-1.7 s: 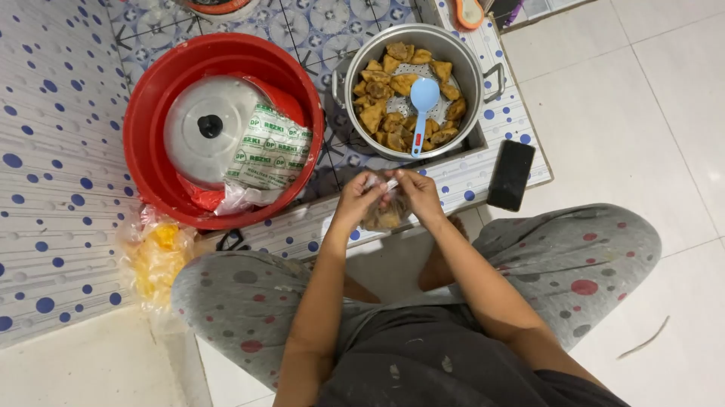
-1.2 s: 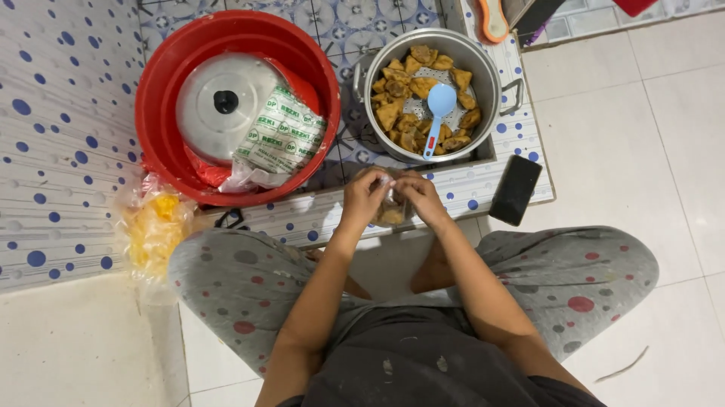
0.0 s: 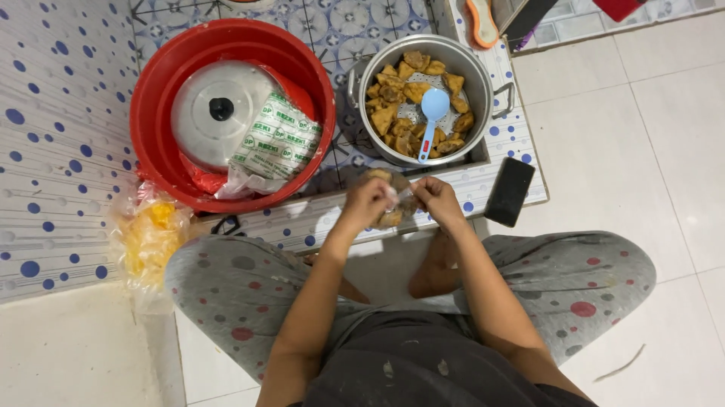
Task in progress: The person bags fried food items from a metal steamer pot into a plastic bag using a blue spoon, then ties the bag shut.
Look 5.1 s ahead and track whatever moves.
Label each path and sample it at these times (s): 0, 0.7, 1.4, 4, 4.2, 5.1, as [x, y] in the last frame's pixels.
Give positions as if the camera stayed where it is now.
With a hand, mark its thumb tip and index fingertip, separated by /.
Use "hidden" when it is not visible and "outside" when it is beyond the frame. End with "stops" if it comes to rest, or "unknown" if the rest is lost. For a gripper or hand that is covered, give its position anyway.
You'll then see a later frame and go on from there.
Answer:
knotted clear bag of fried food: [385, 199] [381, 201] [383, 201] [284, 55] [273, 52] [273, 52]
green and white pack of plastic bags: [275, 139] [275, 139] [275, 139] [275, 139] [275, 139] [341, 171]
left hand: [395, 204]/[392, 193] [394, 192]/[389, 192] [387, 193]/[388, 191] [268, 78]/[252, 73] [286, 136]/[259, 123] [317, 184]/[313, 156]
right hand: [412, 186]/[411, 192] [389, 200]/[389, 195] [387, 206]/[385, 200] unknown

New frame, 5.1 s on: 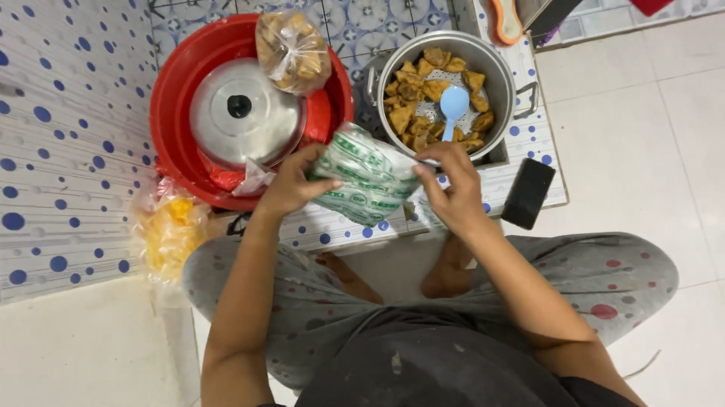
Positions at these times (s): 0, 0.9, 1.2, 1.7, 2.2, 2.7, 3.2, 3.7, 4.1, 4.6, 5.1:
green and white pack of plastic bags: [365, 175] [371, 162] [311, 122] [302, 131] stops
clear plastic bag with handles: hidden [421, 186] [530, 89] [456, 190] [389, 178] [359, 163] [356, 177] [419, 195] [414, 224] [407, 195] [405, 198]
left hand: [341, 189]/[338, 161] [349, 183]/[346, 154] [290, 140]/[282, 122] [340, 146]/[300, 90] [388, 165]/[390, 185] [344, 160]/[340, 175] [341, 184]/[345, 196] [394, 200]/[377, 197] [414, 219]/[408, 219] [366, 205]/[355, 179] [382, 206]/[384, 190]
right hand: [416, 168]/[416, 159] [415, 147]/[411, 146] [653, 122]/[662, 111] [465, 160]/[457, 156] [426, 165]/[427, 151] [416, 199]/[403, 204] [407, 220]/[399, 205] [413, 209]/[426, 201] [405, 232]/[414, 216] [452, 190]/[461, 193] [432, 210]/[440, 209]

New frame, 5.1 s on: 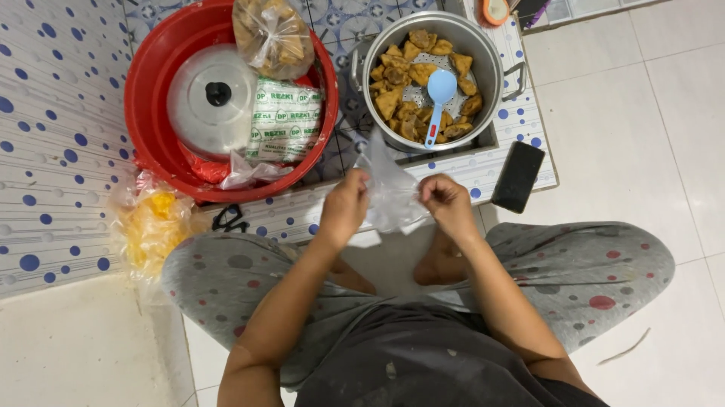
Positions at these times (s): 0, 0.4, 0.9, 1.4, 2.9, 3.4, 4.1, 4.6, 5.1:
clear plastic bag with handles: [389, 187] [380, 200] [379, 195] [396, 129] [397, 206] [386, 204] [370, 188] [370, 181] [375, 175]
blue plastic spoon: [438, 102] [438, 102] [438, 102] [438, 102] [438, 102] [438, 102] [438, 102] [438, 102] [461, 69]
left hand: [366, 195]/[367, 179] [355, 187]/[364, 178] [339, 188]/[328, 171] [352, 175]/[365, 164] [370, 219]/[361, 190] [370, 192]/[367, 189] [341, 177]/[341, 177] [348, 172]/[341, 184] [351, 170]/[352, 166]
right hand: [417, 197]/[424, 196] [421, 202]/[405, 168] [420, 206]/[411, 181] [441, 173]/[442, 154] [427, 214]/[428, 176] [409, 230]/[406, 189] [382, 201]/[369, 194] [434, 107]/[453, 107] [467, 92]/[472, 91]

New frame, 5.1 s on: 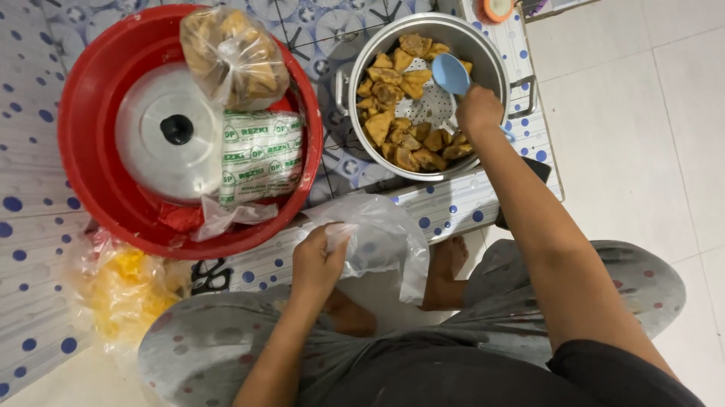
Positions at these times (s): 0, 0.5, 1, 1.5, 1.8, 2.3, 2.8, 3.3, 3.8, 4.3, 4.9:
clear plastic bag with handles: [374, 237] [375, 235] [375, 236] [380, 232] [378, 229] [378, 238] [389, 248] [403, 256] [384, 259] [400, 257] [410, 248]
blue plastic spoon: [462, 89] [429, 108] [418, 93] [419, 95] [421, 96] [461, 105] [489, 118] [470, 317] [459, 287] [493, 324] [483, 146]
scoop of fried food pieces: hidden hidden hidden [385, 88] [385, 89] [406, 90] [451, 98] [406, 265] [400, 260] [396, 256] [392, 244]
left hand: [346, 235]/[346, 226] [345, 230]/[349, 222] [343, 233]/[347, 222] [345, 226]/[349, 219] [342, 224]/[347, 217] [344, 229]/[349, 228] [356, 227]/[343, 245] [368, 225]/[361, 238] [377, 237]/[381, 249] [379, 261]/[378, 278] [372, 247]/[368, 278]
right hand: [467, 107]/[472, 104] [434, 126]/[432, 117] [390, 74]/[414, 103] [396, 97]/[418, 106] [396, 97]/[422, 105] [427, 93]/[459, 100] [454, 110]/[479, 115] [414, 269]/[431, 249] [419, 243]/[433, 212] [483, 285]/[458, 238] [477, 124]/[476, 119]

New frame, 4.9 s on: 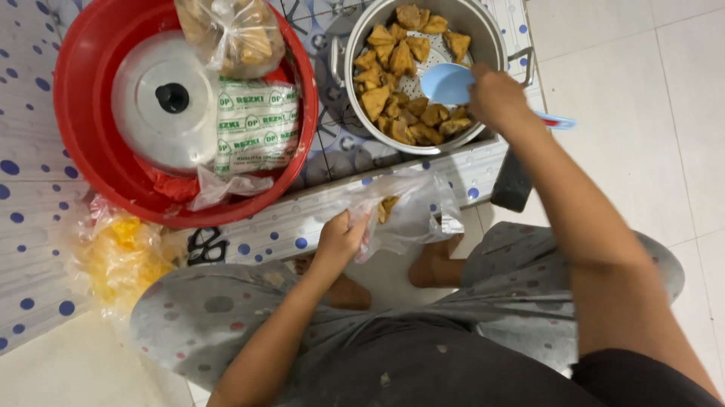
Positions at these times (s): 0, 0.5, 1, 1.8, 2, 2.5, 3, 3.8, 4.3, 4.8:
clear plastic bag with handles: [406, 211] [401, 199] [400, 194] [397, 201] [389, 202] [384, 200] [384, 205] [382, 207] [383, 204] [371, 220]
blue plastic spoon: [478, 96] [450, 58] [455, 62] [450, 114] [479, 46] [445, 39] [450, 64] [408, 73] [426, 75] [395, 206]
scoop of fried food pieces: [387, 208] [385, 196] [385, 191] [384, 188] [383, 188] [382, 192] [383, 196] [383, 198] [383, 195] hidden
scoop of fried food pieces: hidden hidden [409, 52] [393, 209] hidden hidden hidden hidden hidden hidden
scoop of fried food pieces: hidden hidden hidden hidden hidden hidden hidden [395, 59] [416, 64] [380, 196]
left hand: [367, 211]/[363, 242] [366, 206]/[364, 230] [363, 202]/[361, 226] [355, 189]/[361, 213] [356, 189]/[364, 223] [358, 195]/[363, 213] [358, 200]/[349, 214] [358, 203]/[364, 211] [359, 193]/[360, 216] [353, 193]/[362, 206]
right hand: [475, 89]/[474, 85] [458, 64]/[460, 51] [423, 44]/[453, 62] [444, 127]/[444, 98] [481, 63]/[475, 27] [441, 47]/[434, 17] [454, 72]/[468, 58] [382, 66]/[417, 69] [402, 74]/[432, 64] [367, 201]/[380, 199]

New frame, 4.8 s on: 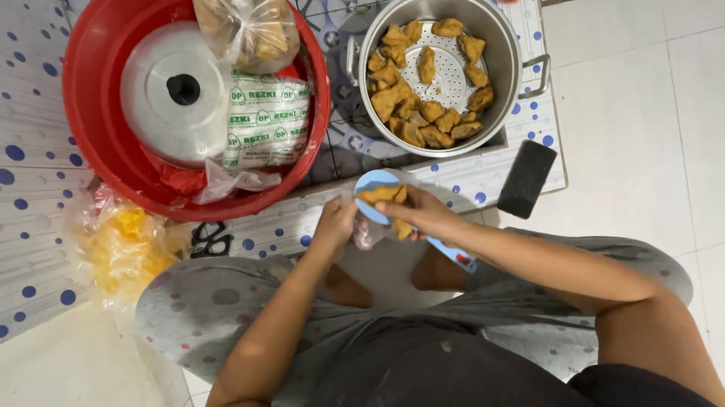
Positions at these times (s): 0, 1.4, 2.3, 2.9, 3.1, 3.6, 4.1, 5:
clear plastic bag with handles: [376, 224] [398, 202] [394, 199] [394, 196] stops
blue plastic spoon: [402, 211] [442, 89] [447, 39] [449, 62] [439, 61] [433, 66] [445, 67] [429, 69]
left hand: [360, 196]/[368, 210] [361, 197]/[361, 221] [363, 198]/[365, 216] [366, 191]/[374, 205] [367, 188]/[366, 205] [365, 189]/[377, 180] stops
right hand: [375, 206]/[387, 204] [436, 83]/[432, 73] [453, 51]/[458, 34] [452, 60]/[456, 59] [444, 61]/[446, 60] [429, 61]/[428, 68] [443, 70]/[439, 60] [369, 66]/[399, 55]

